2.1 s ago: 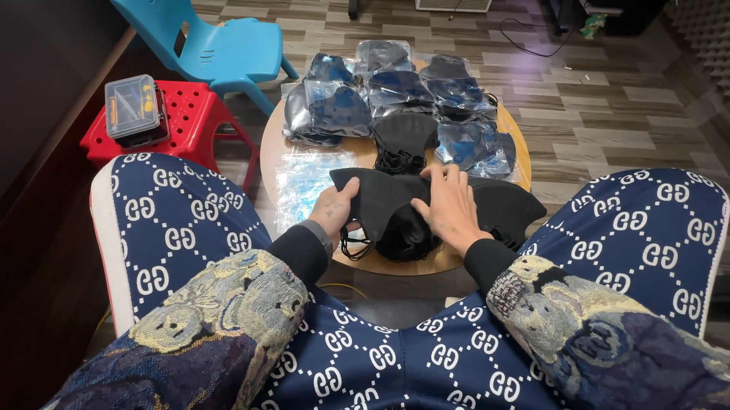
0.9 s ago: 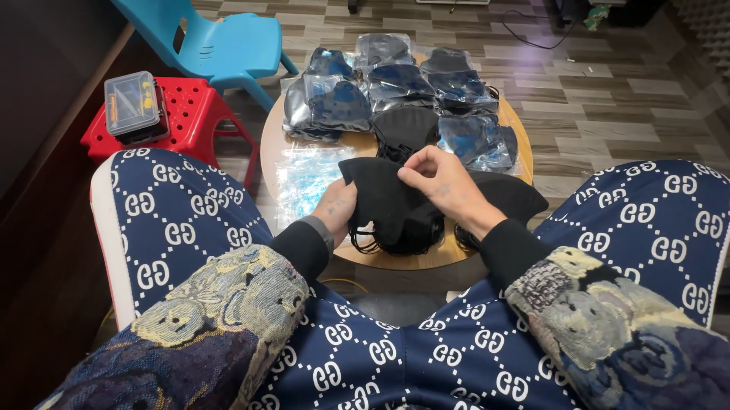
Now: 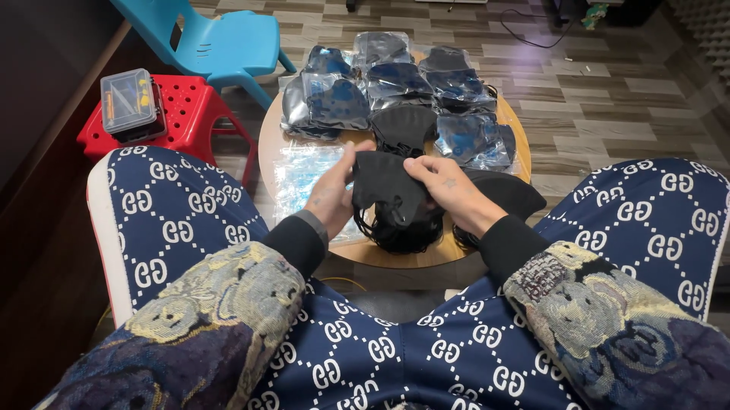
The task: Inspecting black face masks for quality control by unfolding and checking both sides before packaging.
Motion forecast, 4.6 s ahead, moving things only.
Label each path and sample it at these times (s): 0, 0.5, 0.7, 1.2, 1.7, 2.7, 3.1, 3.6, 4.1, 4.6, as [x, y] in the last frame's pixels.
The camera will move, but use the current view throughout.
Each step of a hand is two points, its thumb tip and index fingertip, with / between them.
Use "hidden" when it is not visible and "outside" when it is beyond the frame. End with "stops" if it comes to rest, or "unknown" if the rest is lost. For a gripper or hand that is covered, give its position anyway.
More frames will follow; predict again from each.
stack of black face masks: [386, 188] [390, 188] [388, 194] [365, 189] [364, 189] [355, 185] [371, 196] [382, 192] [387, 184] [388, 192]
black face mask: [386, 188] [390, 188] [388, 194] [365, 189] [364, 189] [355, 185] hidden hidden hidden hidden
black face mask: hidden hidden hidden [405, 204] [405, 204] [411, 180] [381, 190] [382, 192] [387, 184] [388, 192]
left hand: [350, 142]/[369, 141] [356, 143]/[377, 144] [385, 164]/[388, 176] [360, 168]/[352, 183] [360, 167]/[354, 182] [349, 164]/[344, 178] [376, 158]/[379, 180] [372, 152]/[378, 179] [349, 141]/[367, 142] [385, 161]/[390, 175]
right hand: [407, 163]/[403, 179] [407, 160]/[403, 178] [399, 163]/[399, 180] [415, 198]/[422, 175] [412, 186]/[432, 172] [427, 158]/[422, 155] [399, 176]/[405, 171] [401, 163]/[402, 172] stops

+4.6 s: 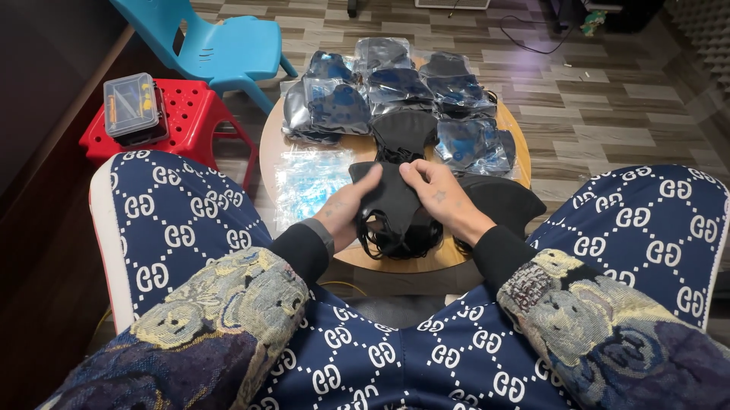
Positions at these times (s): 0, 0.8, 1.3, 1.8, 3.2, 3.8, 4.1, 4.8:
stack of black face masks: [389, 196] [362, 188] [354, 184] [358, 190] [382, 191] [386, 194] [366, 190] [364, 189]
black face mask: [389, 196] [362, 188] [354, 184] hidden hidden hidden hidden hidden
black face mask: hidden [406, 204] [406, 196] [383, 196] [382, 191] [386, 194] [366, 190] [364, 189]
left hand: [386, 164]/[391, 179] [354, 166]/[349, 182] [339, 165]/[335, 179] [372, 167]/[368, 177] [353, 147]/[369, 149] [373, 172]/[371, 185] [359, 168]/[356, 182] [356, 167]/[352, 181]
right hand: [403, 163]/[401, 181] [414, 197]/[427, 174] [434, 165]/[434, 161] [393, 176]/[392, 169] [401, 168]/[396, 188] [407, 167]/[406, 182] [413, 199]/[421, 180] [422, 175]/[426, 167]

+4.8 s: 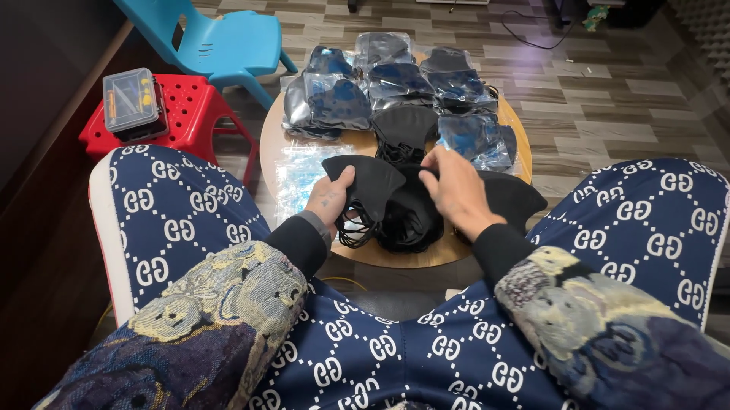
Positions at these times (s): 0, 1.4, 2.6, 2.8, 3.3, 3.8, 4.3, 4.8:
stack of black face masks: [365, 184] [386, 191] [389, 189] [363, 183] [361, 181] [364, 182] [360, 181] [375, 193]
black face mask: [412, 198] [386, 191] [389, 189] [363, 183] [361, 181] [364, 182] [360, 181] hidden
black face mask: hidden hidden hidden [406, 202] [406, 202] [411, 199] [418, 185] [391, 191]
left hand: [357, 162]/[352, 176] [376, 154]/[379, 179] [379, 165]/[376, 177] [354, 163]/[350, 173] [352, 163]/[346, 172] [353, 164]/[348, 172] [351, 163]/[347, 174] [383, 163]/[387, 178]
right hand: [423, 170]/[427, 163] [405, 163]/[406, 176] [411, 155]/[407, 173] [419, 180]/[419, 177] [418, 199]/[431, 172] [431, 173]/[439, 168] [432, 161]/[427, 161] [405, 174]/[413, 173]

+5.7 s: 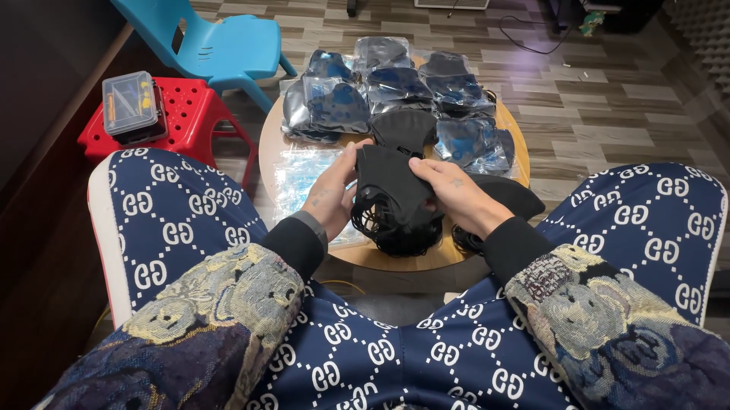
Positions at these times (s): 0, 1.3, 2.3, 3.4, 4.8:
stack of black face masks: [389, 182] [365, 185] [361, 180] [386, 192] [392, 190]
black face mask: [389, 182] [365, 185] [361, 180] hidden hidden
black face mask: hidden [406, 207] [418, 186] [390, 192] [392, 190]
left hand: [353, 141]/[369, 140] [357, 168]/[350, 179] [341, 168]/[335, 178] [374, 155]/[374, 180] [389, 165]/[391, 174]
right hand: [409, 160]/[404, 180] [415, 203]/[422, 183] [459, 155]/[453, 155] [405, 168]/[412, 168] [403, 157]/[400, 178]

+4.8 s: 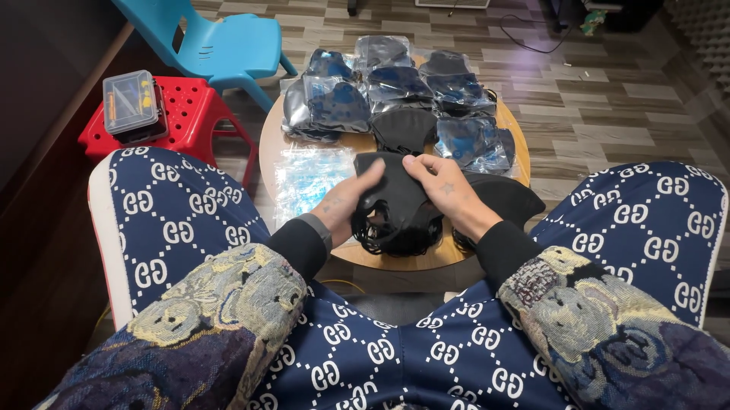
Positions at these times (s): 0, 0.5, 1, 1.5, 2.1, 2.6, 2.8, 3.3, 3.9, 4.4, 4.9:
stack of black face masks: [392, 189] [362, 181] [362, 181] [361, 181] [358, 180] [382, 190] [387, 191] [387, 189] [358, 184] stops
black face mask: [392, 189] [362, 181] [362, 181] [361, 181] hidden hidden hidden hidden hidden hidden hidden
black face mask: hidden [406, 205] [406, 205] [410, 202] [396, 194] [391, 190] [391, 191] [387, 189] [358, 184] [358, 184] hidden
black face mask: hidden hidden hidden hidden hidden hidden hidden hidden [405, 206] [410, 201] [394, 192]
left hand: [389, 163]/[392, 173] [346, 167]/[340, 176] [347, 166]/[340, 175] [347, 166]/[340, 176] [364, 165]/[359, 174] [366, 137]/[381, 165] [374, 157]/[375, 176] [351, 145]/[377, 144] [349, 165]/[342, 175] [347, 165]/[337, 173] [356, 165]/[348, 173]
right hand: [404, 156]/[401, 177] [416, 192]/[421, 176] [424, 193]/[435, 175] [434, 176]/[432, 174] [414, 172]/[408, 162] [409, 173]/[417, 169] [407, 168]/[411, 169] [402, 162]/[396, 180] [415, 198]/[425, 180] [430, 181]/[436, 174] [409, 174]/[405, 166]

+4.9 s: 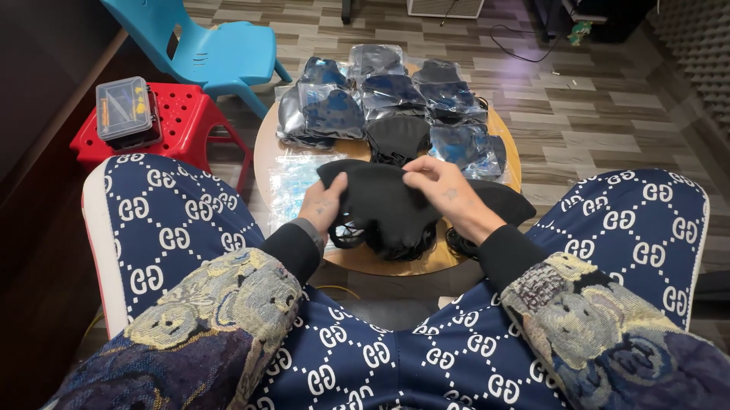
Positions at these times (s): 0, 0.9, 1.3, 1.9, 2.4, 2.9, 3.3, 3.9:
stack of black face masks: [352, 188] [382, 197] [382, 195] [384, 195] [359, 186] [358, 187] [353, 184] [369, 200]
black face mask: [389, 198] [382, 197] [382, 195] [384, 195] [359, 186] [358, 187] [353, 184] hidden
black face mask: hidden hidden hidden hidden [400, 210] [404, 208] [426, 186] [384, 200]
left hand: [352, 172]/[343, 179] [368, 159]/[373, 177] [345, 151]/[367, 151] [372, 175]/[368, 185] [350, 171]/[341, 180] [347, 172]/[337, 181] [338, 172]/[331, 182] [384, 181]/[381, 196]
right hand: [404, 180]/[400, 172] [396, 171]/[395, 186] [401, 169]/[395, 189] [403, 167]/[398, 185] [410, 212]/[420, 182] [423, 186]/[430, 180] [444, 165]/[440, 164] [398, 186]/[406, 180]

